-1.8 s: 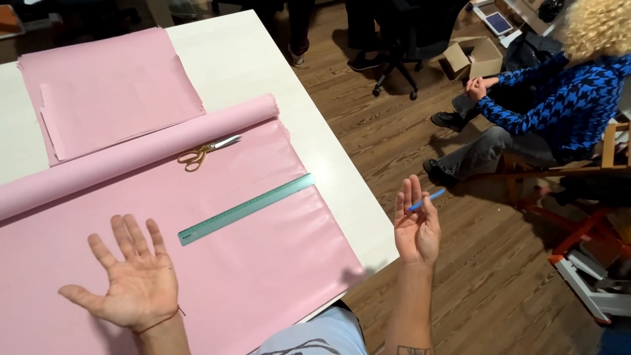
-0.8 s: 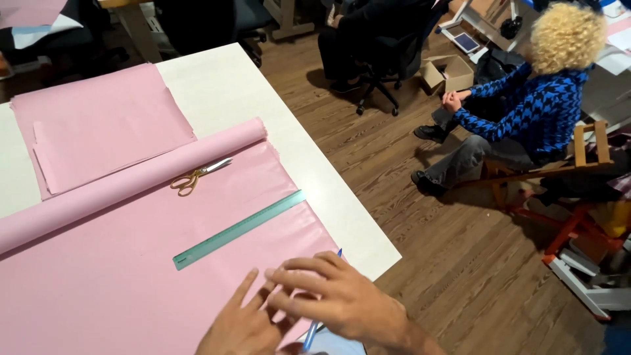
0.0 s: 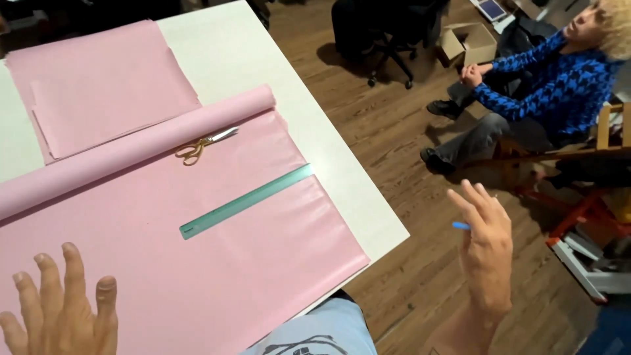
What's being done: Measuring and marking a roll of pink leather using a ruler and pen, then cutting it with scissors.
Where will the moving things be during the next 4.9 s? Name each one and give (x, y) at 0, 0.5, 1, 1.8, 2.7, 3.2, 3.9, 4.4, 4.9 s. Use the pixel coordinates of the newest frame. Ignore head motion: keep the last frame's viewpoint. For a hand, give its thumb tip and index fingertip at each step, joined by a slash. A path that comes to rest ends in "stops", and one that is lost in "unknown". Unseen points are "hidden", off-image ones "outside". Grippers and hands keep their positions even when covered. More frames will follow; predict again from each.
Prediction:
green transparent ruler: (247, 201) (247, 201) (247, 201) (247, 201) (256, 204) (259, 201) (267, 205) (261, 207) (253, 210)
blue pen: (469, 229) (343, 219) (314, 241) (333, 223) (331, 199) (332, 201) (341, 193) (228, 215) (222, 225)
left hand: (114, 282)/(68, 249) (235, 263)/(218, 238) (234, 264)/(214, 243) (235, 258)/(212, 236) (247, 251)/(223, 234) (244, 253)/(224, 233) (258, 252)/(233, 232) (261, 256)/(233, 235) (258, 260)/(232, 239)
right hand: (465, 212)/(453, 187) (336, 212)/(323, 204) (312, 241)/(294, 224) (319, 210)/(301, 185) (323, 195)/(312, 180) (319, 192)/(313, 181) (327, 186)/(329, 178) (222, 221)/(226, 215) (214, 231)/(223, 223)

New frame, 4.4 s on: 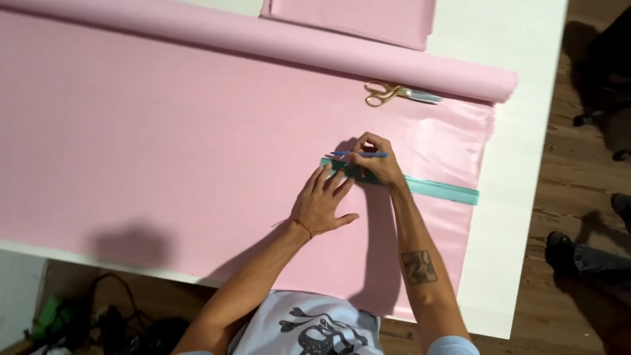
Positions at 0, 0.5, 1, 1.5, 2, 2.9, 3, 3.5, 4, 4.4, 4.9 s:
green transparent ruler: (400, 182) (390, 180) (389, 177) (390, 180) (392, 190) (383, 227) (382, 234) (378, 252) (408, 267) (407, 258) (411, 259)
blue pen: (360, 155) (348, 159) (347, 159) (348, 161) (361, 157) (388, 256) (385, 257) (433, 281) (491, 308) (483, 293) (482, 290)
left hand: (357, 216)/(349, 177) (353, 219)/(345, 179) (353, 218)/(345, 179) (353, 221)/(345, 181) (353, 227)/(349, 185) (332, 256)/(333, 213) (326, 262)/(326, 222) (320, 270)/(318, 239) (343, 267)/(342, 244) (338, 261)/(339, 243) (338, 257)/(341, 245)
right hand: (350, 156)/(357, 153) (336, 159)/(349, 157) (336, 159)/(349, 157) (337, 161)/(349, 159) (351, 155)/(361, 156) (394, 242)/(391, 220) (390, 248)/(387, 225) (423, 349)/(428, 315) (471, 290)/(486, 280) (449, 277)/(472, 266) (457, 271)/(473, 265)

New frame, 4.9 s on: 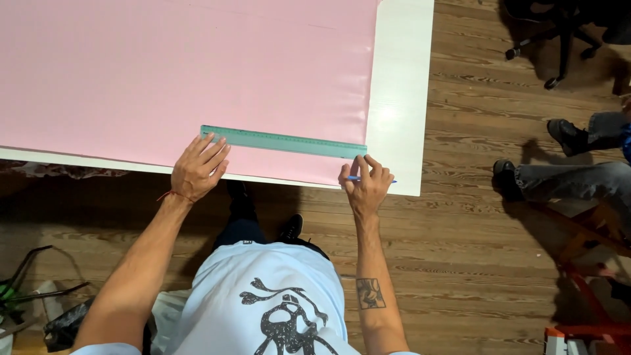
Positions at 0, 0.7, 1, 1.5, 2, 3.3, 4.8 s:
green transparent ruler: (284, 143) (291, 139) (290, 139) (288, 138) (286, 137) (229, 139) (238, 143)
blue pen: (370, 179) (372, 176) (373, 176) (373, 176) (373, 174) (252, 138) (277, 122)
left hand: (226, 160)/(228, 147) (225, 160)/(228, 148) (227, 159)/(229, 148) (228, 160)/(230, 148) (228, 161)/(230, 148) (239, 173)/(239, 160) (243, 173)/(244, 160)
right hand: (346, 166)/(360, 158) (348, 164)/(361, 156) (348, 163)/(362, 155) (348, 163)/(362, 154) (349, 162)/(363, 153) (239, 141)/(252, 137) (267, 114)/(271, 115)

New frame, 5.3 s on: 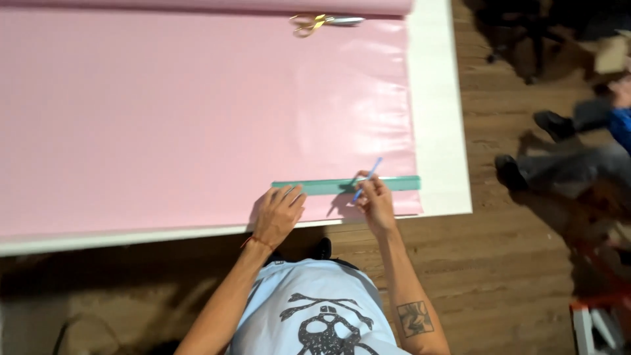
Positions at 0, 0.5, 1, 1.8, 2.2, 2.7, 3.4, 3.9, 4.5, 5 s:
green transparent ruler: (346, 186) (378, 192) (380, 191) (402, 215) stops
blue pen: (367, 181) (355, 194) (356, 197) (445, 210) (445, 312) outside (387, 298) (413, 294) (406, 264) (407, 264)
left hand: (303, 209)/(303, 195) (310, 201)/(310, 191) (310, 193)/(307, 194) (340, 191)/(340, 155) outside/(456, 268) outside/(394, 213) outside/(397, 240) (427, 343)/(425, 238) (434, 331)/(437, 229) (428, 322)/(433, 227)
right hand: (361, 181)/(355, 176) (353, 197)/(345, 192) (353, 200)/(346, 196) (444, 206)/(429, 208) (433, 310)/(456, 279) (489, 344)/(515, 294) (365, 260)/(393, 233) (398, 288)/(420, 241) (384, 240)/(399, 215) (393, 254)/(407, 235)

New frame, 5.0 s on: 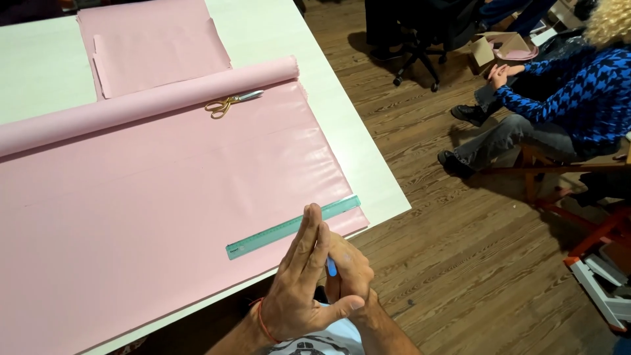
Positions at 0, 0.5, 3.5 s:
blue pen: (331, 266) (321, 257) hidden
left hand: (358, 307)/(325, 226) (305, 292)/(283, 227) (320, 278)/(316, 251)
right hand: (319, 263)/(319, 242) (320, 246)/(310, 232) unknown

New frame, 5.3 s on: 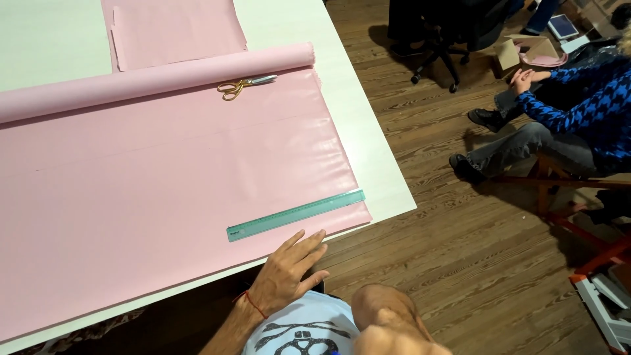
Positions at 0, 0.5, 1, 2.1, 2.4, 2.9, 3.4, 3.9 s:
blue pen: hidden (495, 291) (464, 276) (488, 298) (327, 290) (538, 249) (558, 130) (316, 252)
left hand: (328, 276)/(325, 249) (329, 280)/(327, 251) (332, 281)/(330, 254) outside/(237, 279) (94, 295)/(40, 231) unknown

